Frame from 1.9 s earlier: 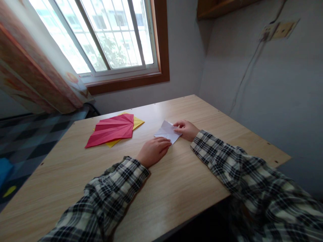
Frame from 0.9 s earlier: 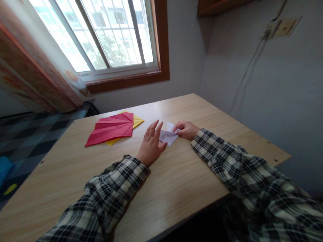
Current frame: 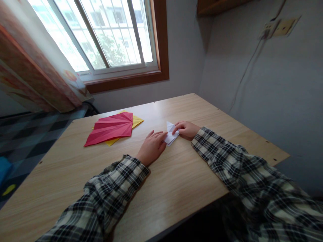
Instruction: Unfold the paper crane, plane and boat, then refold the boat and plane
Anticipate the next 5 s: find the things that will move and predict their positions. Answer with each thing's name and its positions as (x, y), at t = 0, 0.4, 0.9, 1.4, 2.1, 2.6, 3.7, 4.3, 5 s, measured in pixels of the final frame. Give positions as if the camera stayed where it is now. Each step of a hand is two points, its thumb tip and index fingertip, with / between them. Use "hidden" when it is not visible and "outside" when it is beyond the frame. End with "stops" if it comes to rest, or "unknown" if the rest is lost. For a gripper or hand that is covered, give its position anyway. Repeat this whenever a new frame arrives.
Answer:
left hand: (165, 143)/(169, 134) (166, 143)/(170, 139) (167, 143)/(171, 139) (165, 144)/(171, 140) (168, 143)/(170, 139) (169, 143)/(170, 140) (169, 142)/(168, 142) (168, 144)/(168, 140) (169, 143)/(163, 141)
right hand: (179, 132)/(172, 135) (178, 131)/(172, 135) (175, 133)/(168, 133) (175, 133)/(168, 134) (173, 135)/(168, 133) (173, 133)/(170, 133) (176, 123)/(179, 132) (175, 132)/(168, 131) (173, 135)/(169, 133)

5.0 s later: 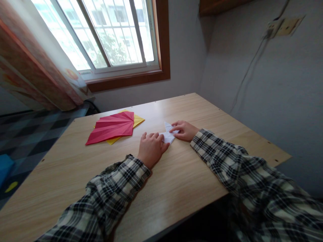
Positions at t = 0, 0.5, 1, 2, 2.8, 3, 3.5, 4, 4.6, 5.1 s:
left hand: (169, 143)/(164, 141) (169, 142)/(160, 133) (169, 143)/(169, 137) (168, 142)/(169, 134) (169, 142)/(170, 135) (168, 142)/(169, 135) (169, 143)/(169, 135) (168, 143)/(168, 135) (167, 142)/(164, 130) (168, 143)/(168, 132)
right hand: (174, 135)/(169, 133) (174, 135)/(169, 132) (173, 135)/(169, 133) (174, 129)/(173, 131) (179, 123)/(182, 128) (179, 122)/(182, 127) (177, 129)/(176, 126) (177, 128)/(172, 127) (179, 127)/(174, 127) (179, 131)/(173, 134)

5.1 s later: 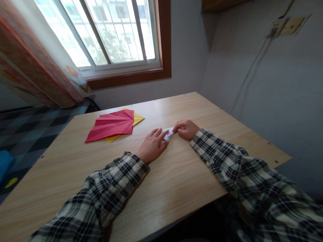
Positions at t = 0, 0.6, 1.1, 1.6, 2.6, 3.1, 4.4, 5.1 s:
left hand: (167, 142)/(168, 131) (168, 142)/(169, 134) (168, 142)/(168, 134) (168, 142)/(167, 134) (167, 141)/(168, 134) (167, 141)/(168, 134) (166, 141)/(168, 139) (166, 141)/(167, 138)
right hand: (179, 130)/(173, 133) (179, 130)/(173, 134) (179, 132)/(171, 135) (176, 133)/(169, 137) (174, 130)/(168, 128) (171, 132)/(167, 130) (179, 127)/(177, 130) (174, 132)/(168, 132)

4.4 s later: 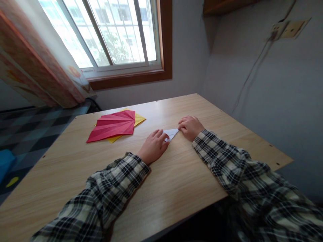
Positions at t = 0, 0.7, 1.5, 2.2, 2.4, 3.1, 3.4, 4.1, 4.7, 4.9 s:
white folded paper: (171, 134) (170, 134) (170, 134) (171, 134) (171, 134) (165, 123) (164, 124) (161, 125) stops
left hand: (168, 142)/(169, 140) (167, 142)/(169, 139) (167, 142)/(169, 139) (167, 142)/(169, 139) (166, 142)/(168, 139) (160, 132)/(154, 123) (162, 131)/(162, 128) (162, 132)/(157, 120) (161, 130)/(162, 129) (158, 128)/(160, 128)
right hand: (180, 128)/(178, 131) (176, 133)/(169, 132) (177, 129)/(173, 128) (174, 132)/(175, 130) (174, 131)/(176, 131) (173, 127)/(176, 126) (170, 127)/(175, 127) (170, 129)/(173, 128) (168, 131)/(172, 130) (168, 130)/(169, 131)

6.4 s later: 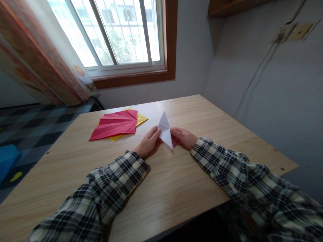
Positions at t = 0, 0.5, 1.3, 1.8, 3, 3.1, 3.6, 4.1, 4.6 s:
right hand: (169, 130)/(167, 137) (169, 129)/(167, 137) (169, 127)/(165, 131) (170, 129)/(166, 131) (170, 134)/(167, 134) (169, 133)/(168, 134) (170, 131)/(169, 134) (170, 130)/(169, 133) (170, 133)/(167, 132)

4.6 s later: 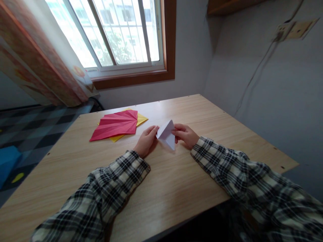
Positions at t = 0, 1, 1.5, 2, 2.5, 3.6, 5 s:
white folded paper: (167, 134) (169, 128) (169, 128) (168, 129) (166, 132) (165, 134) (163, 132)
left hand: (161, 126)/(161, 133) (165, 134)/(161, 130) (165, 134)/(163, 132) (163, 131)/(160, 131) (157, 125)/(165, 131) (167, 133)/(167, 131) (165, 131)/(165, 130)
right hand: (170, 132)/(166, 131) (175, 124)/(173, 123) (173, 126)/(170, 125) (174, 126)/(169, 123) (175, 129)/(168, 125) (173, 133)/(164, 132) (171, 128)/(166, 134)

